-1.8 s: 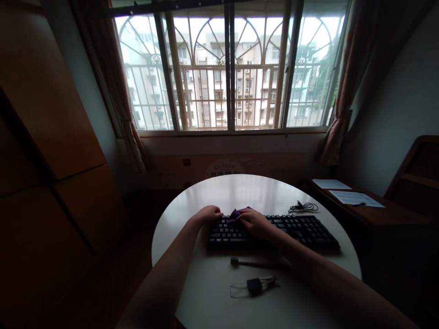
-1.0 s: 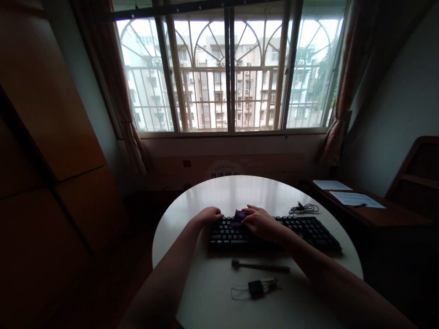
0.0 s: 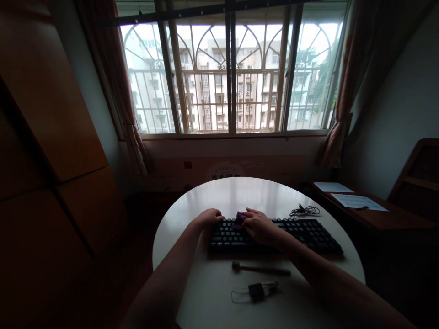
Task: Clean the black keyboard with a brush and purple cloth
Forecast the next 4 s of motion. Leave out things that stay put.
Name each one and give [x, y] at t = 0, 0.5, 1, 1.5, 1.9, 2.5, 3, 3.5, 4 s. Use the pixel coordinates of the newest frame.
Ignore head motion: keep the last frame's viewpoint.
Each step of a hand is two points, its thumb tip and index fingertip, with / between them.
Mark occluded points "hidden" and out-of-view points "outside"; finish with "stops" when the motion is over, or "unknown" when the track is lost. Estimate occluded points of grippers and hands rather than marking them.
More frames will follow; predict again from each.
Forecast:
right hand: [246, 227]/[240, 228] [243, 231]/[239, 228] [244, 229]/[243, 232] [243, 227]/[243, 235] [243, 228]/[240, 230] [244, 226]/[234, 220] [241, 228]/[235, 220] [242, 227]/[237, 221] [242, 228]/[237, 228]

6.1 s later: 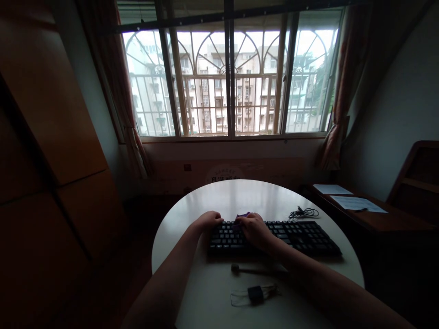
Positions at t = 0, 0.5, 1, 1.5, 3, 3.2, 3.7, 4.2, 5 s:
right hand: [243, 226]/[235, 220] [243, 227]/[239, 222] [242, 225]/[238, 225] [243, 225]/[239, 227] [246, 224]/[238, 223] [246, 223]/[239, 221] [245, 229]/[238, 220] [248, 225]/[242, 227] [244, 228]/[239, 226]

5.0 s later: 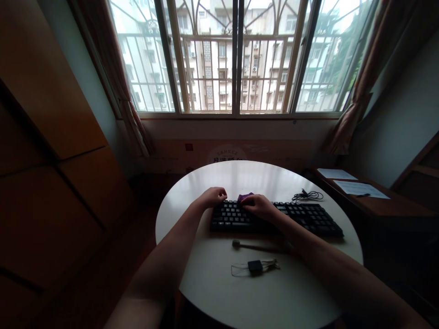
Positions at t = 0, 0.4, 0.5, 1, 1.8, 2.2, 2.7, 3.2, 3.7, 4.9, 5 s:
purple cloth: [244, 198] [243, 199] [242, 199] [245, 198] [256, 195] [276, 190] [250, 202] [252, 201] [265, 199] stops
left hand: [227, 198]/[226, 199] [236, 203]/[240, 201] [237, 203]/[241, 201] [238, 199]/[239, 198] [235, 200]/[234, 201] [239, 202]/[241, 203] [239, 203]/[240, 202] [244, 206]/[244, 203] stops
right hand: [245, 207]/[240, 205] [246, 203]/[245, 201] [247, 203]/[245, 200] [247, 205]/[241, 193] [261, 187]/[256, 182] [287, 172]/[287, 166] [254, 205]/[249, 199] [255, 203]/[253, 200] [260, 195]/[262, 195] [258, 197]/[254, 196] [258, 194]/[255, 194]

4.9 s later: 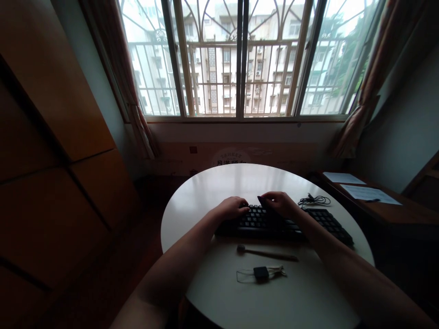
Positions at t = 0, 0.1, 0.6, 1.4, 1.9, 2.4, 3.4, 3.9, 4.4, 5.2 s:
purple cloth: [268, 206] [269, 204] [275, 193] [262, 209] [255, 208] [252, 208] stops
right hand: [263, 200]/[259, 199] [263, 198]/[260, 197] [284, 178]/[277, 182] [265, 211]/[260, 212] [256, 209]/[254, 207] [254, 209]/[255, 208] [253, 209]/[250, 208] stops

